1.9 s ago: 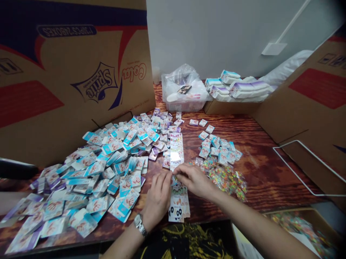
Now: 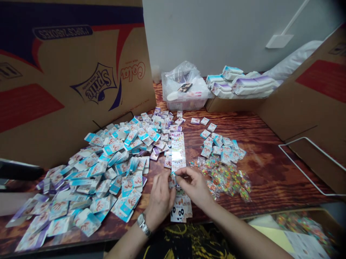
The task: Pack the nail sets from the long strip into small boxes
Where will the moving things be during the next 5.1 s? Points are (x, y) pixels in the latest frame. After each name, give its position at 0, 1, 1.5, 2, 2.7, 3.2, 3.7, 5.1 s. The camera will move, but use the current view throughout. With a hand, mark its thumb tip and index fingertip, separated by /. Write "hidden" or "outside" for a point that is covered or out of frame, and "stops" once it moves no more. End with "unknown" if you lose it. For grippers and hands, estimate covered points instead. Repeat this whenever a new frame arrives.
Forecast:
small blue and white box: (174, 178) (208, 149) hidden hidden hidden hidden hidden hidden
long nail set strip: (179, 177) (179, 177) (177, 173) (179, 177) (173, 190) (173, 188) (184, 181) (195, 163)
left hand: (171, 186)/(172, 171) (169, 181)/(172, 171) (171, 184)/(174, 173) (178, 179)/(179, 181) (173, 177)/(177, 177) (174, 183)/(173, 178) (178, 185)/(180, 180) (166, 147)/(168, 141)
right hand: (177, 177)/(175, 175) (204, 155)/(202, 147) (178, 173)/(176, 165) (184, 160)/(186, 162) (177, 181)/(174, 182) (179, 185)/(173, 186) (181, 182)/(180, 180) (196, 161)/(195, 164)

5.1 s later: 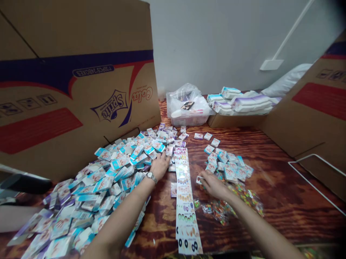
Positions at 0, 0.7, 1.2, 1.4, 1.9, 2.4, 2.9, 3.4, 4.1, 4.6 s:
long nail set strip: (200, 180) (183, 187) (184, 192) (187, 193) (183, 196) hidden hidden hidden hidden hidden
small purple and white box: (169, 151) (165, 186) (169, 189) (170, 192) (174, 194) (179, 193) (181, 191) (180, 194) stops
left hand: (171, 162)/(173, 157) (154, 178)/(158, 178) (164, 189)/(165, 180) (169, 200)/(168, 182) (170, 204)/(176, 189) (176, 205)/(179, 189) (177, 206)/(183, 194) (177, 205)/(181, 191) (176, 206)/(177, 189) (176, 207)/(175, 190)
right hand: (202, 178)/(201, 182) (189, 188)/(181, 185) (188, 194)/(181, 191) (189, 196)/(187, 191) (186, 197)/(184, 195) (184, 196)/(181, 196) (185, 196)/(184, 189) (185, 198)/(181, 192) (182, 196)/(180, 195) (185, 196)/(178, 190)

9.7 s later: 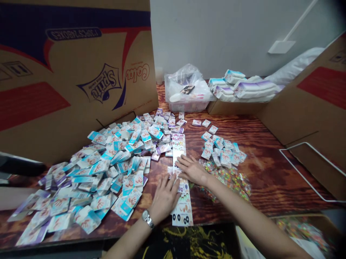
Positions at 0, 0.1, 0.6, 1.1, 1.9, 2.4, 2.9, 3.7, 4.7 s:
long nail set strip: (181, 178) (180, 177) (180, 182) (176, 182) (176, 185) (178, 177) (173, 181) (176, 177) (177, 176)
left hand: (178, 193)/(180, 181) (178, 192)/(179, 178) (177, 173)/(177, 175) (173, 172)/(172, 170) (172, 172)/(173, 168) (178, 181)/(180, 177) (173, 170)/(176, 172) (179, 179)/(182, 173) (179, 179)/(179, 176)
right hand: (179, 175)/(175, 165) (179, 174)/(175, 168) (185, 171)/(178, 171) (179, 191)/(174, 192) (182, 200)/(177, 201) (188, 158)/(185, 159) (177, 191)/(173, 191) (180, 176)/(174, 168) (180, 176)/(174, 172)

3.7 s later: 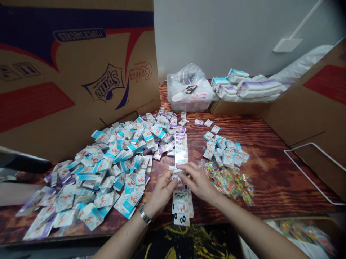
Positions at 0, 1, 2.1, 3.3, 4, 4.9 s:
long nail set strip: (177, 176) (179, 176) (177, 177) (186, 175) (187, 174) (181, 176)
left hand: (181, 178)/(184, 173) (181, 178)/(180, 175) (174, 169)/(176, 169) (182, 183)/(182, 171) (180, 183)/(180, 178) (177, 175)/(170, 168)
right hand: (182, 175)/(176, 167) (182, 175)/(176, 171) (185, 182)/(178, 181) (195, 157)/(191, 158) (202, 157)/(196, 157) (188, 174)/(185, 174)

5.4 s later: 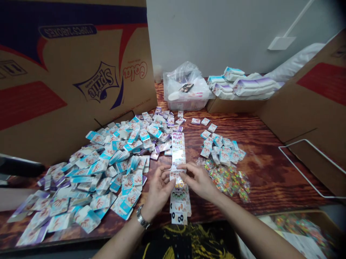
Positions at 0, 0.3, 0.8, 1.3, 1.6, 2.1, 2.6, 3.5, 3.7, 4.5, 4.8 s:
long nail set strip: (177, 175) (173, 178) (180, 178) (199, 165) (196, 168) (194, 167) (195, 167) (185, 176) (183, 176) hidden hidden
small purple and white box: hidden hidden hidden hidden hidden hidden (165, 138) (170, 175) (169, 175) (177, 170) (177, 173)
left hand: (177, 179)/(172, 169) (176, 181)/(173, 174) (177, 179)/(175, 175) (182, 177)/(183, 173) (177, 177)/(179, 175) (159, 163)/(161, 159) (166, 148)/(170, 140) (170, 182)/(170, 168) (168, 181)/(172, 168) (170, 187)/(177, 173) (173, 189)/(182, 176)
right hand: (181, 173)/(177, 168) (182, 184)/(174, 182) (183, 182)/(180, 176) (197, 166)/(198, 168) (196, 168)/(197, 169) (196, 168)/(196, 164) (198, 168)/(195, 166) (185, 177)/(183, 175) (183, 177)/(182, 175) (183, 175)/(179, 166) (183, 177)/(181, 174)

